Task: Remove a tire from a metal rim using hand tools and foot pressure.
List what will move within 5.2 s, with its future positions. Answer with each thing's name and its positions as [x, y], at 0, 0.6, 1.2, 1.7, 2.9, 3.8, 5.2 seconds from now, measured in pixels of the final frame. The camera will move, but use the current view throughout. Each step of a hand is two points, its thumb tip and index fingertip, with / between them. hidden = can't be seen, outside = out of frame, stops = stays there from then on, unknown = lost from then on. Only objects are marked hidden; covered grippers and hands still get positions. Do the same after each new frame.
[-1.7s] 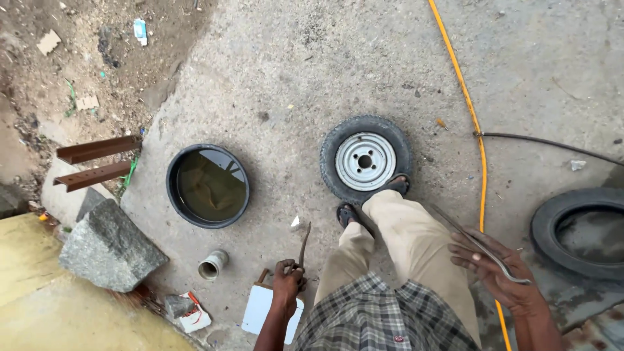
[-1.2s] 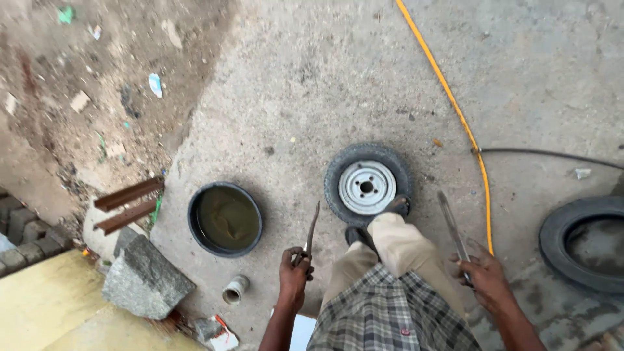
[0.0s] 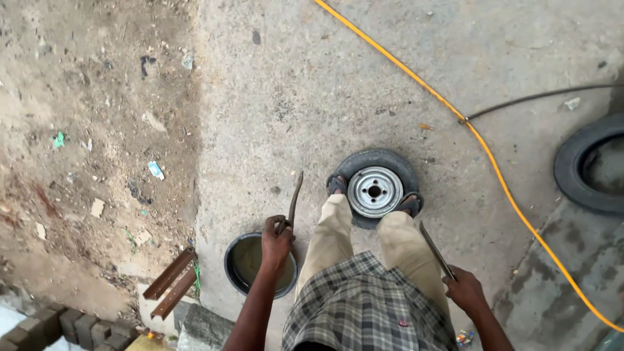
rusty flat tire lever: [293, 205] [322, 223] [341, 169] [354, 167] [350, 171] stops
shiny steel tire lever: [437, 253] [433, 238] [410, 205] [387, 161] [386, 162] stops
left hand: [289, 229]/[285, 218] [315, 248]/[312, 233] [336, 184]/[337, 177] [351, 174]/[350, 172] [342, 176]/[343, 181] [347, 184]/[347, 181] [354, 179]/[349, 179]
right hand: [444, 278]/[445, 268] [444, 256]/[444, 245] [415, 213]/[416, 210] [393, 171]/[393, 167] [387, 169]/[389, 167] stops

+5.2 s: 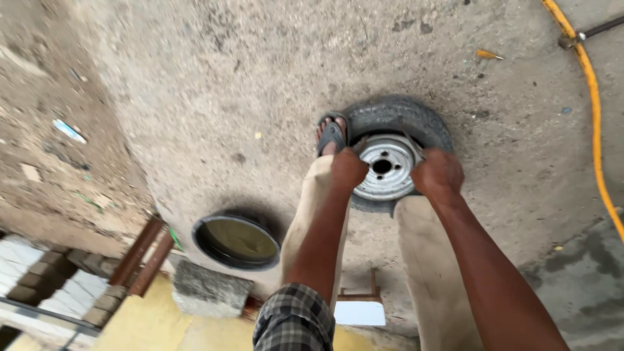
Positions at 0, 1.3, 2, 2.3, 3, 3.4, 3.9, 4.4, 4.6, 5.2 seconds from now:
rusty flat tire lever: [359, 148] [355, 131] [362, 144] [360, 143] [356, 143] [351, 139] [353, 146] [352, 146] [351, 149] [342, 161]
shiny steel tire lever: [416, 149] [419, 139] [398, 136] [390, 116] [389, 123] [383, 130] [382, 139] [381, 137] [376, 137] [366, 151]
left hand: [361, 163]/[353, 159] [370, 135]/[358, 135] [376, 164]/[371, 160] [375, 161]/[369, 157] [371, 165]/[365, 156] [363, 156]/[362, 153] [364, 174]/[353, 160] [362, 171]/[351, 159] [362, 175]/[351, 162] [353, 185]/[344, 172]
right hand: [421, 169]/[424, 155] [423, 152]/[427, 138] [419, 154]/[418, 141] [414, 119]/[411, 113] [404, 142]/[413, 131] [394, 145]/[404, 155] [397, 165]/[401, 166] [394, 158]/[405, 156] [391, 153]/[401, 156] [379, 172]/[385, 175]

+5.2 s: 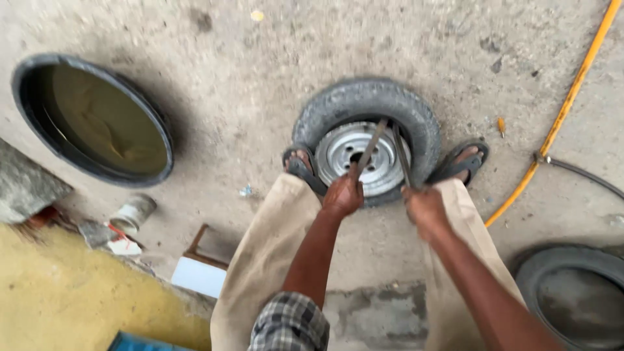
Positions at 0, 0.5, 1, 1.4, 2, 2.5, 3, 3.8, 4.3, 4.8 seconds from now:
rusty flat tire lever: [368, 153] [363, 144] [369, 165] [371, 159] [366, 160] [353, 179] [354, 154] [330, 160] stops
shiny steel tire lever: [403, 162] [381, 150] [430, 184] [467, 211] [549, 250] [586, 261] [565, 256] [445, 180] [426, 175] [453, 157]
left hand: [359, 183]/[352, 163] [350, 175]/[345, 159] [355, 181]/[348, 168] [371, 189]/[354, 180] [363, 217]/[351, 211] [355, 214]/[342, 219] [342, 200]/[327, 187] [351, 156]/[353, 145] [302, 152]/[304, 147] [429, 154]/[415, 165]
right hand: [403, 190]/[404, 196] [368, 209]/[379, 204] [446, 218]/[454, 217] [478, 254]/[487, 246] [573, 298]/[580, 286] [609, 310]/[618, 299] [593, 305]/[599, 293] [466, 200]/[470, 188] [444, 192]/[451, 188] [485, 165]/[483, 159]

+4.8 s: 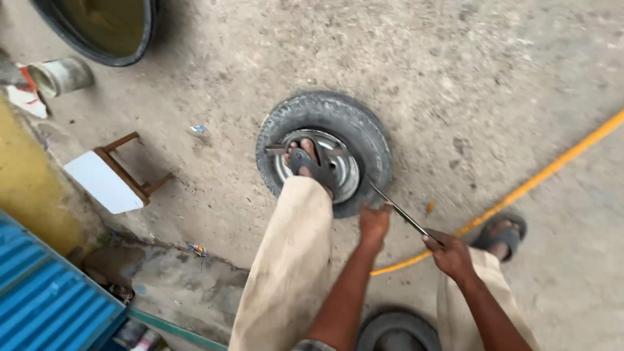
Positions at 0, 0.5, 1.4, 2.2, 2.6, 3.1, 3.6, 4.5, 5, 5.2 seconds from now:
shiny steel tire lever: [403, 213] [390, 208] [361, 225] [315, 190] [328, 206] [344, 208] [366, 216] [360, 231] [322, 194] [310, 166]
left hand: [388, 200]/[369, 199] [389, 194]/[364, 202] [370, 199]/[369, 204] [341, 189]/[338, 185] [346, 187]/[339, 186] [350, 192]/[345, 196] [370, 209]/[359, 204] [365, 219]/[360, 219] [330, 193]/[321, 194] [320, 170]/[317, 160]
right hand: [422, 236]/[423, 229] [414, 224]/[417, 226] [366, 239]/[358, 248] [304, 186]/[292, 195] [312, 213]/[302, 212] [318, 224]/[318, 224] [382, 241]/[385, 242] [368, 248]/[357, 265] [294, 189]/[293, 180] [310, 152]/[299, 137]

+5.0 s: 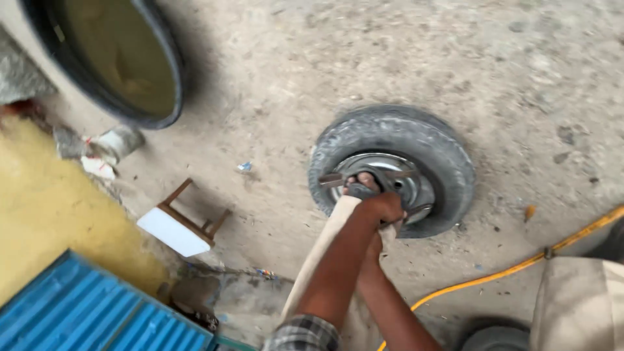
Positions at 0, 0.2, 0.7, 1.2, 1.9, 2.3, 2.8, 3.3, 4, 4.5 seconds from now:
shiny steel tire lever: [392, 220] [374, 199] [406, 222] [479, 342] [469, 286] [447, 250] [439, 250] [428, 265] [399, 223] [410, 201]
left hand: [401, 217]/[390, 219] [387, 202]/[381, 190] [320, 347]/[305, 313] outside [444, 298]/[423, 280] [465, 249]/[437, 242] [445, 243]/[421, 236] [441, 248]/[434, 253] [406, 225]/[400, 221] [415, 232]/[407, 224]
right hand: [359, 221]/[356, 211] [371, 183]/[355, 169] [400, 247]/[398, 247] outside [485, 319]/[484, 313] [464, 280]/[462, 278] [455, 279]/[452, 284] [434, 282]/[423, 293] [384, 237]/[373, 239] [393, 215]/[386, 215]

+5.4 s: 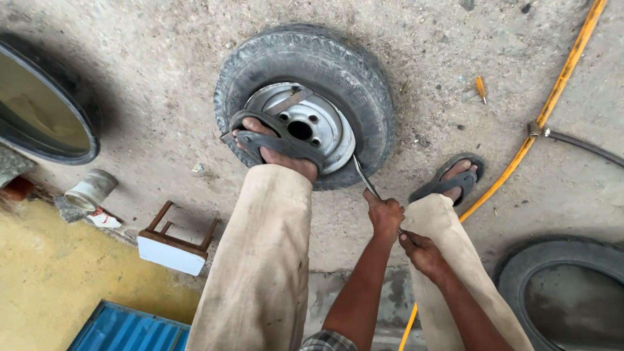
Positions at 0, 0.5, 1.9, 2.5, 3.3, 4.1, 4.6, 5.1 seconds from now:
shiny steel tire lever: [382, 203] [385, 204] [332, 171] [455, 275] [515, 330] [364, 239] [357, 186] [360, 172]
left hand: [391, 200]/[378, 194] [390, 198]/[368, 197] [353, 192]/[346, 192] [283, 277]/[280, 257] outside [273, 256]/[258, 235] [333, 173]/[313, 140] [345, 182]/[331, 148]
right hand: [402, 236]/[400, 232] [409, 229]/[407, 238] [316, 203]/[304, 195] [462, 325]/[456, 322] outside [372, 278]/[377, 273] [369, 217]/[369, 222] [373, 201]/[372, 205]

